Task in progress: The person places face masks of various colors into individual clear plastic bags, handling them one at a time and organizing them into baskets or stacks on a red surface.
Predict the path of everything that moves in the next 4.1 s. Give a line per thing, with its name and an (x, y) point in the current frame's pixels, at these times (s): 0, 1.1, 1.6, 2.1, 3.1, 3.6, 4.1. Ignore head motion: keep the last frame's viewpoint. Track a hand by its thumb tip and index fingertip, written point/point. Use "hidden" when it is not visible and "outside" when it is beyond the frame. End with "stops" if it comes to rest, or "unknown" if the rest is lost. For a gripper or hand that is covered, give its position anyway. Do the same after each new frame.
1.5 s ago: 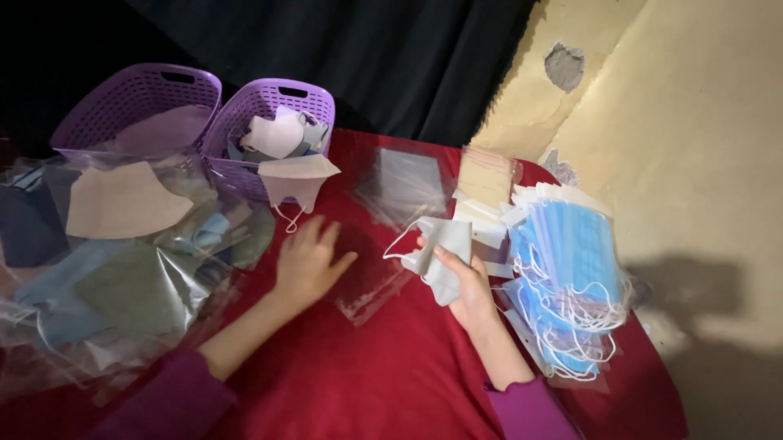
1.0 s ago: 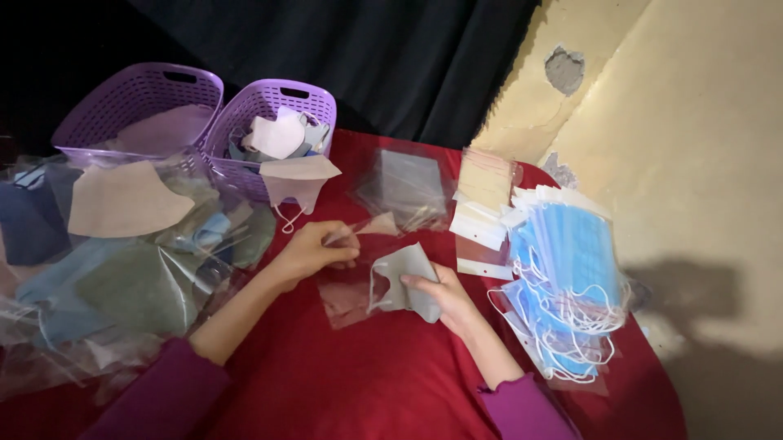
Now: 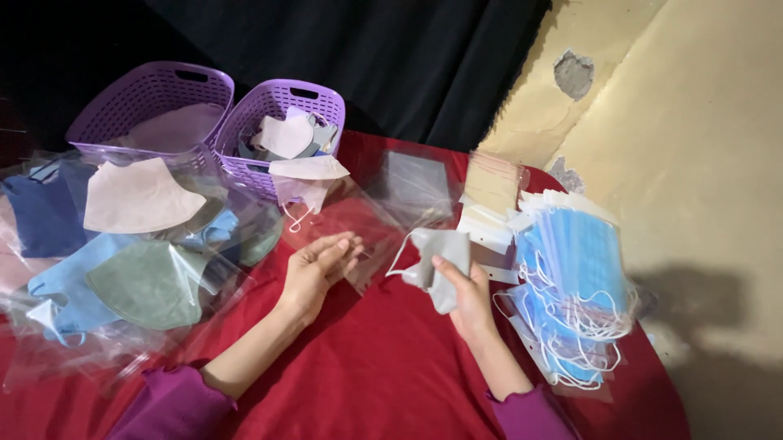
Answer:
grey fabric face mask: (440, 265) (405, 297) (398, 298) (396, 275) (399, 249) (377, 242) (385, 246)
clear plastic bag: (349, 235) (361, 237) (354, 234) (353, 239) (379, 231) (373, 227) (380, 237)
left hand: (347, 243)/(351, 233) (378, 266)/(374, 234) (369, 265)/(363, 231) (372, 270)/(357, 233) (384, 280)/(382, 257) (365, 258)/(360, 256) (361, 254)/(370, 253)
right hand: (428, 255)/(437, 257) (391, 291)/(395, 281) (403, 275)/(408, 270) (419, 267)/(415, 263) (410, 273)/(412, 270) (410, 274)/(423, 277) (370, 305)/(367, 274)

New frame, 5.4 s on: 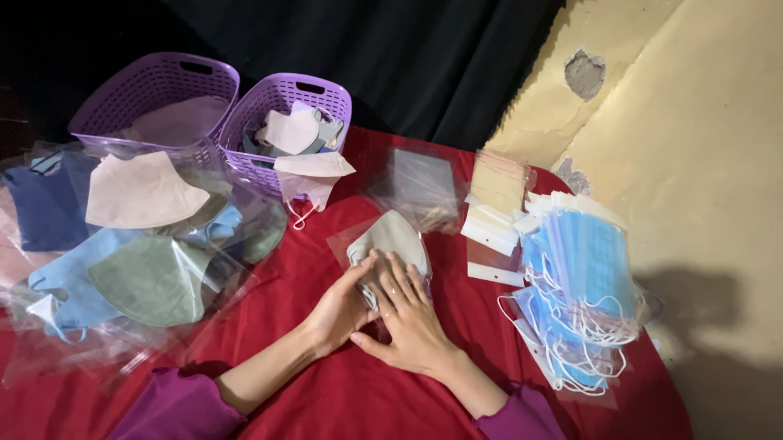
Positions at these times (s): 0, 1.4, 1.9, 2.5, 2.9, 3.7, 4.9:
grey fabric face mask: (389, 248) (347, 264) (146, 242) (162, 216) stops
clear plastic bag: (383, 257) (338, 269) (144, 243) (163, 217) stops
pale pink face mask: (312, 175) (312, 175) (312, 175) (326, 144) (291, 133) (299, 132) (410, 280)
left hand: (372, 261)/(391, 258) (326, 259)/(324, 242) (146, 191)/(132, 151) (289, 145)/(307, 140) (275, 148)/(270, 134) (291, 158)/(276, 135) (410, 284)/(413, 252)
right hand: (352, 334)/(365, 269) (411, 276)/(421, 247) (408, 281)/(402, 267) (407, 281)/(398, 269) (406, 282)/(398, 270) (406, 283)/(397, 272) (442, 248)/(422, 253)

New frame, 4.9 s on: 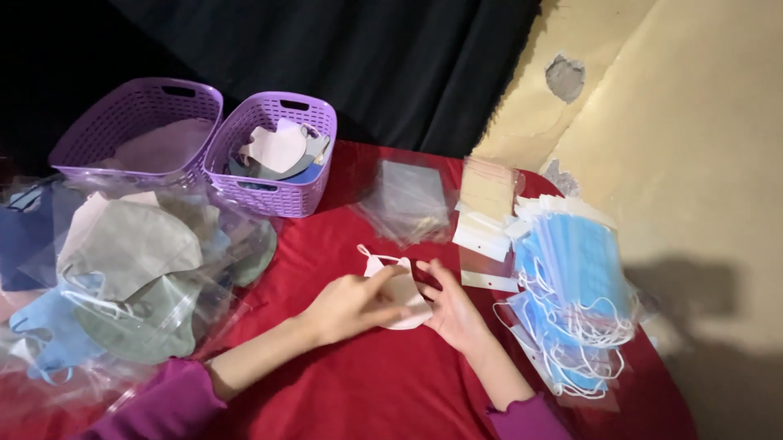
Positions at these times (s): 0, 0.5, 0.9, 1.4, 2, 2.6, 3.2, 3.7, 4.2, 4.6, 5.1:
pale pink face mask: (399, 295) (401, 316) (401, 319) (401, 324) (401, 324) (395, 327) (403, 303) (407, 293) (391, 301) (386, 296) (379, 294)
clear plastic bag: hidden (413, 203) (404, 201) (402, 234) (371, 278) (344, 242) (334, 233) (334, 242) (352, 244) (346, 240) (342, 237)
left hand: (399, 299)/(401, 266) (384, 213)/(369, 197) (369, 189)/(363, 188) (393, 251)/(385, 238) (372, 297)/(381, 283) (339, 252)/(341, 250) (327, 243)/(330, 241) (349, 256)/(350, 252) (370, 278)/(370, 260) (362, 277)/(362, 258) (356, 271)/(356, 255)
right hand: (431, 259)/(412, 265) (406, 306)/(404, 268) (405, 301)/(397, 284) (422, 271)/(416, 257) (404, 290)/(396, 284) (388, 327)/(391, 302) (407, 291)/(411, 272) (419, 278)/(428, 263) (398, 286)/(404, 271) (427, 271)/(433, 250) (424, 274)/(418, 264)

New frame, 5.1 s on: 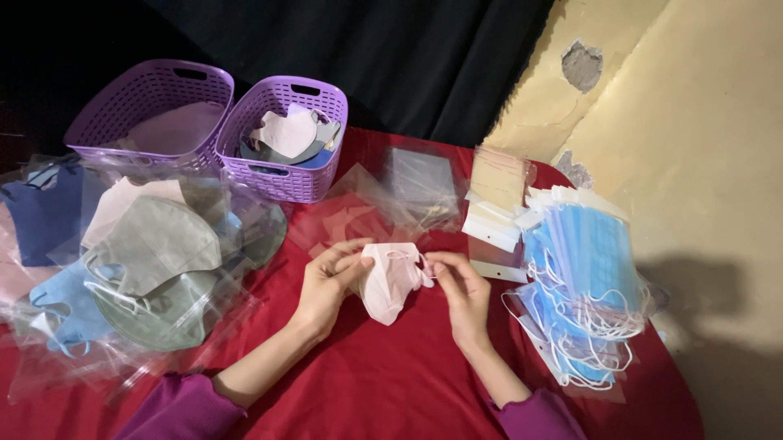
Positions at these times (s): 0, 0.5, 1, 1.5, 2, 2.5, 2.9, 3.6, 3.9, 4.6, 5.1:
pale pink face mask: (391, 281) (390, 287) (410, 290) (411, 290) (395, 273) (397, 269) (402, 273) (405, 274) (404, 277) (397, 285) (383, 255)
clear plastic bag: (355, 224) (361, 229) (370, 241) (371, 241) (371, 253) (373, 253) (385, 265) (399, 264) (400, 267) (402, 275) (392, 258)
left hand: (368, 258)/(369, 242) (378, 266)/(377, 245) (385, 270)/(388, 247) (381, 260)/(388, 238) (379, 266)/(377, 230) (379, 266)/(366, 217) (374, 266)/(379, 231) (348, 250)/(380, 233) (379, 266)/(388, 247) (393, 276)/(395, 277) (370, 274)/(389, 253)
right hand: (437, 263)/(431, 253) (414, 274)/(413, 264) (425, 268)/(426, 257) (423, 273)/(420, 253) (431, 265)/(426, 248) (419, 271)/(416, 265) (426, 263)/(422, 268) (425, 269)/(427, 256) (422, 268)/(420, 264) (420, 269)/(414, 271) (442, 253)/(411, 262)

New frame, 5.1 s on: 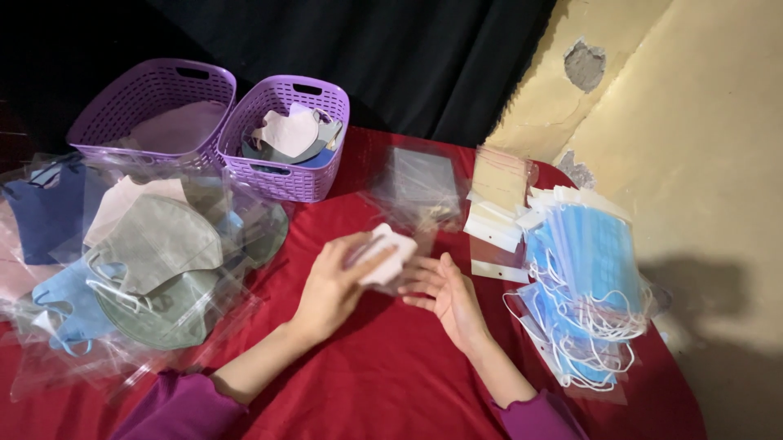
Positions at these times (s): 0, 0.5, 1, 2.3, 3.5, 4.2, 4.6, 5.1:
pale pink face mask: (383, 255) (395, 260) (387, 271) (394, 295) (383, 278) (281, 229) (80, 207) (71, 203)
clear plastic bag: (391, 258) (404, 258) (392, 262) (396, 283) (390, 269) (284, 227) (83, 200) (74, 197)
left hand: (369, 274)/(389, 253) (355, 276)/(379, 227) (362, 255)/(367, 251) (392, 281)/(399, 272) (365, 249)/(370, 247) (245, 200)/(245, 193) (48, 177)/outside (288, 233)/(278, 192)
right hand: (442, 254)/(411, 262) (427, 268)/(425, 255) (418, 272)/(419, 258) (421, 276)/(424, 265) (424, 275)/(424, 261) (430, 267)/(424, 260) (416, 278)/(411, 267) (404, 289)/(400, 264)

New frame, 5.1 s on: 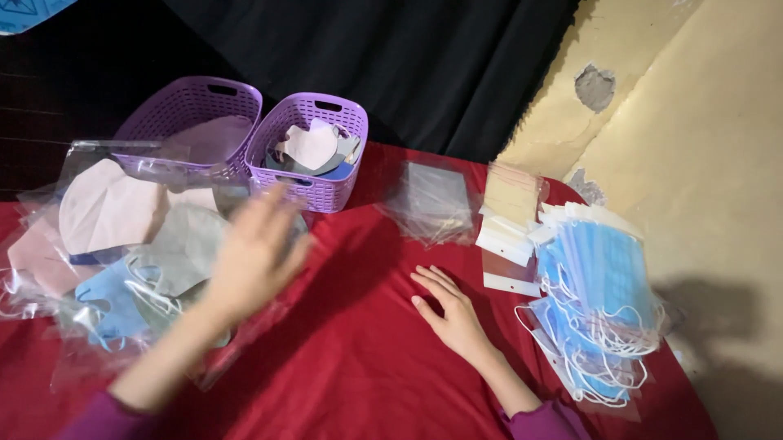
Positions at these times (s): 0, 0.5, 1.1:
left hand: (308, 241)/(300, 202) (401, 337)/(396, 286) (400, 337)/(396, 286)
right hand: (416, 299)/(413, 275) (405, 310)/(400, 279) (405, 313)/(398, 281)

